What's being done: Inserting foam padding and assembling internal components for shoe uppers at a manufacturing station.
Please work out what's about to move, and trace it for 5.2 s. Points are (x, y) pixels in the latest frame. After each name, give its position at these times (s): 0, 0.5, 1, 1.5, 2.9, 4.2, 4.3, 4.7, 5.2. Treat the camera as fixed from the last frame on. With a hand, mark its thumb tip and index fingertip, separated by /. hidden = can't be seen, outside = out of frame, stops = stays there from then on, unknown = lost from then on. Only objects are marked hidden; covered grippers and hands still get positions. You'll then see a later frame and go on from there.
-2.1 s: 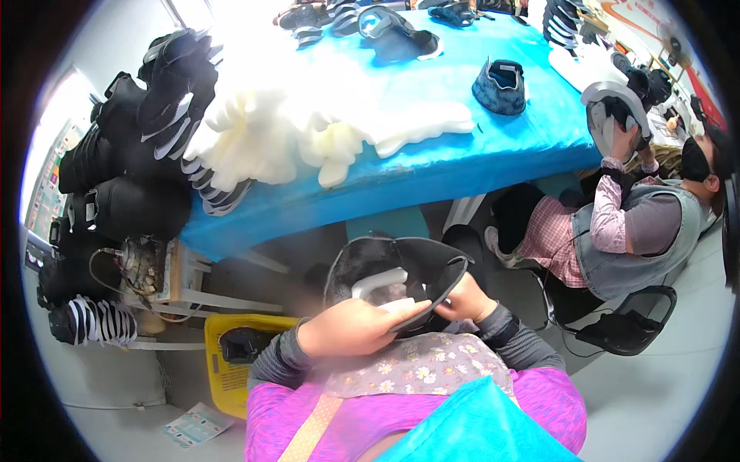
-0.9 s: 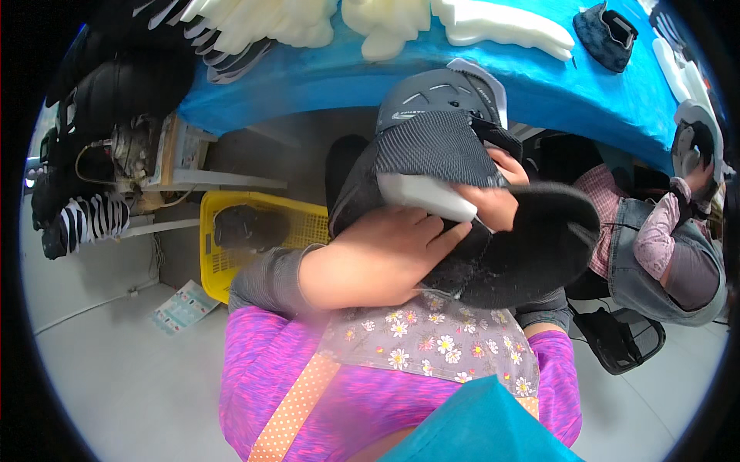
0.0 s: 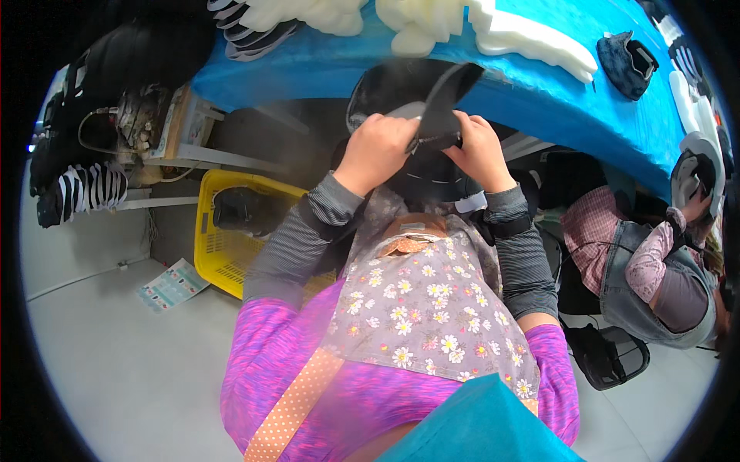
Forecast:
left hand: (411, 142)/(418, 127) (420, 125)/(422, 113) (431, 118)/(431, 109) (433, 118)/(432, 109) (424, 117)/(423, 113) (435, 116)/(433, 110) stops
right hand: (445, 146)/(444, 121) (441, 132)/(442, 122) (435, 121)/(439, 124) (438, 116)/(437, 121) (430, 114)/(429, 120) (442, 113)/(440, 117) (443, 112)/(440, 117) (439, 113)/(437, 119) (442, 109)/(439, 113)

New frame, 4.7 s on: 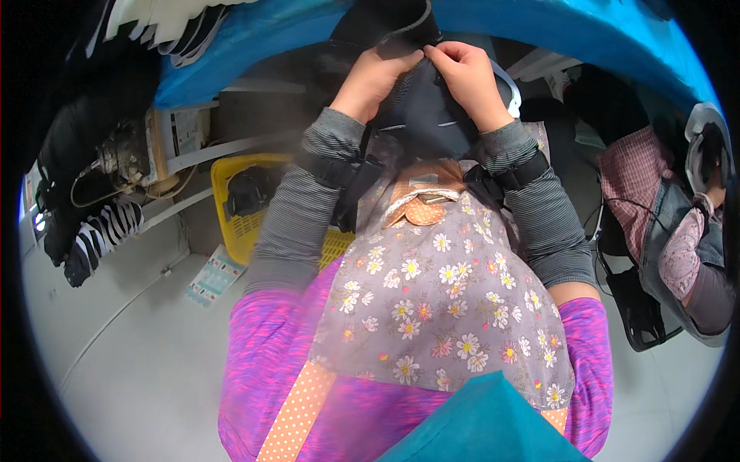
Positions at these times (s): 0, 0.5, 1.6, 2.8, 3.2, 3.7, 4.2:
black shoe upper: (416, 81) (421, 76) (420, 84) (424, 78) (419, 73) (430, 71) (424, 73)
left hand: (421, 53)/(421, 50) (422, 50)/(420, 49) (423, 53)/(422, 48) (416, 62)/(415, 55) (423, 55)/(418, 47) (415, 54)/(413, 54) (385, 79)/(397, 70)
right hand: (426, 51)/(428, 57) (429, 46)/(428, 51) (429, 47)/(427, 54) (422, 54)/(425, 55) (429, 44)/(426, 49) (494, 79)/(512, 64) (455, 108)/(445, 92)

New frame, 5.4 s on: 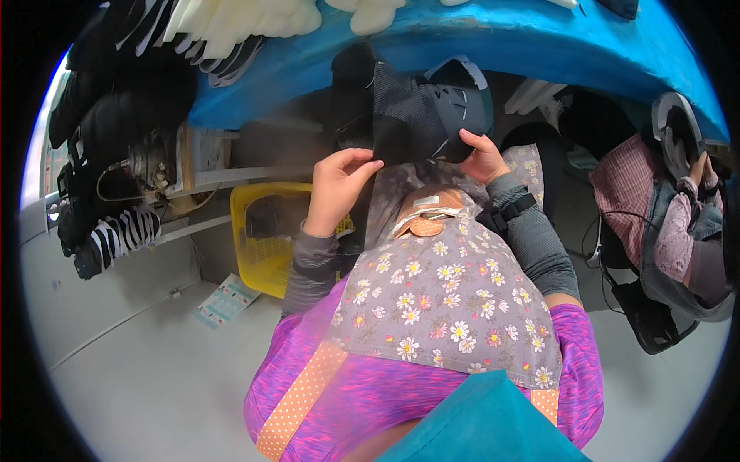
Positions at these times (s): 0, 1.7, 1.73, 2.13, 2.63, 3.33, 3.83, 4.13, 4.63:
black shoe upper: (416, 110) (443, 102) (443, 103) (444, 105) (437, 105) (440, 106) (443, 111) (442, 112) (454, 102)
left hand: (377, 165)/(373, 157) (416, 68)/(405, 72) (415, 70)/(407, 71) (417, 71)/(410, 73) (417, 67)/(404, 75) (416, 60)/(404, 71) (415, 85)/(410, 83) (418, 82)/(413, 82) (426, 60)/(417, 70)
right hand: (461, 130)/(443, 121) (458, 114)/(443, 104) (457, 114)/(442, 105) (454, 121)/(438, 113) (460, 113)/(440, 109) (458, 123)/(442, 117) (456, 129)/(441, 121) (456, 132)/(437, 121) (467, 119)/(451, 116)

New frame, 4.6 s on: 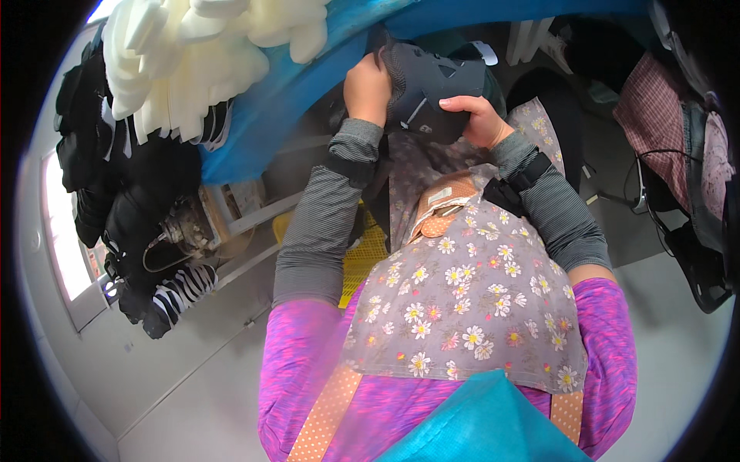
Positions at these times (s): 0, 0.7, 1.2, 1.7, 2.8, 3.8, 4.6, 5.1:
black shoe upper: (428, 85) (430, 83) (426, 82) (434, 79) (447, 110) (434, 102) (400, 106) (396, 105)
left hand: (381, 54)/(380, 65) (386, 53)/(385, 57) (381, 48)/(375, 61) (382, 55)/(383, 58) (394, 78)/(393, 88) (394, 89)/(394, 89) (320, 93)/(352, 93) (370, 116)/(371, 117)
right hand: (447, 100)/(429, 102) (444, 92)/(426, 94) (444, 93)/(427, 95) (495, 73)/(484, 80) (493, 117)/(495, 109) (449, 128)/(431, 111) (437, 120)/(424, 103) (444, 120)/(425, 107)

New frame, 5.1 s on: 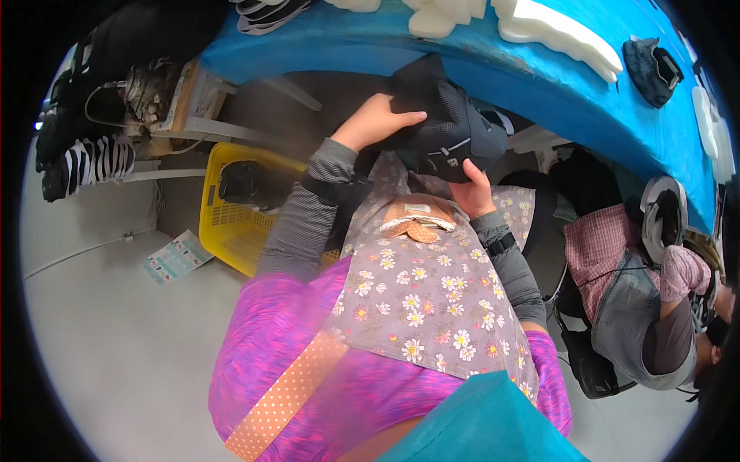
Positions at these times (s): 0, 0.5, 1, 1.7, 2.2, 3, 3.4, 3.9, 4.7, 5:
black shoe upper: (442, 121) (428, 125) (441, 138) (446, 142) stops
left hand: (426, 115)/(416, 115) (443, 98)/(424, 108) (463, 91)/(438, 96) (450, 91)/(434, 92) (457, 87)/(443, 87) (459, 89)/(445, 88) (457, 87)/(442, 83) (451, 85)/(439, 85) stops

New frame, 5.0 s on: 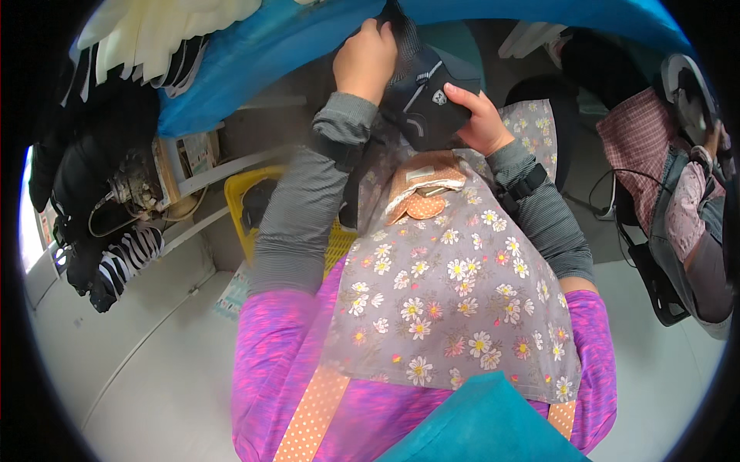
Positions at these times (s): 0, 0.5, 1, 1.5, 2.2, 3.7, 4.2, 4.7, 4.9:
black shoe upper: (421, 85) (424, 85) (406, 78) (404, 80) (419, 84) (423, 93) (424, 102) (424, 104) (425, 95)
left hand: (388, 25)/(375, 29) (382, 31)/(378, 38) (361, 41)/(359, 43) (348, 105)/(360, 110) (380, 18)/(368, 17) (372, 17)/(360, 22) (382, 31)/(372, 37) (379, 27)/(369, 32) (380, 22)/(371, 28)
right hand: (451, 87)/(433, 81) (467, 75)/(434, 75) (439, 96)/(431, 85) (437, 110)/(428, 94) (466, 89)/(436, 86) (463, 79)/(430, 77) stops

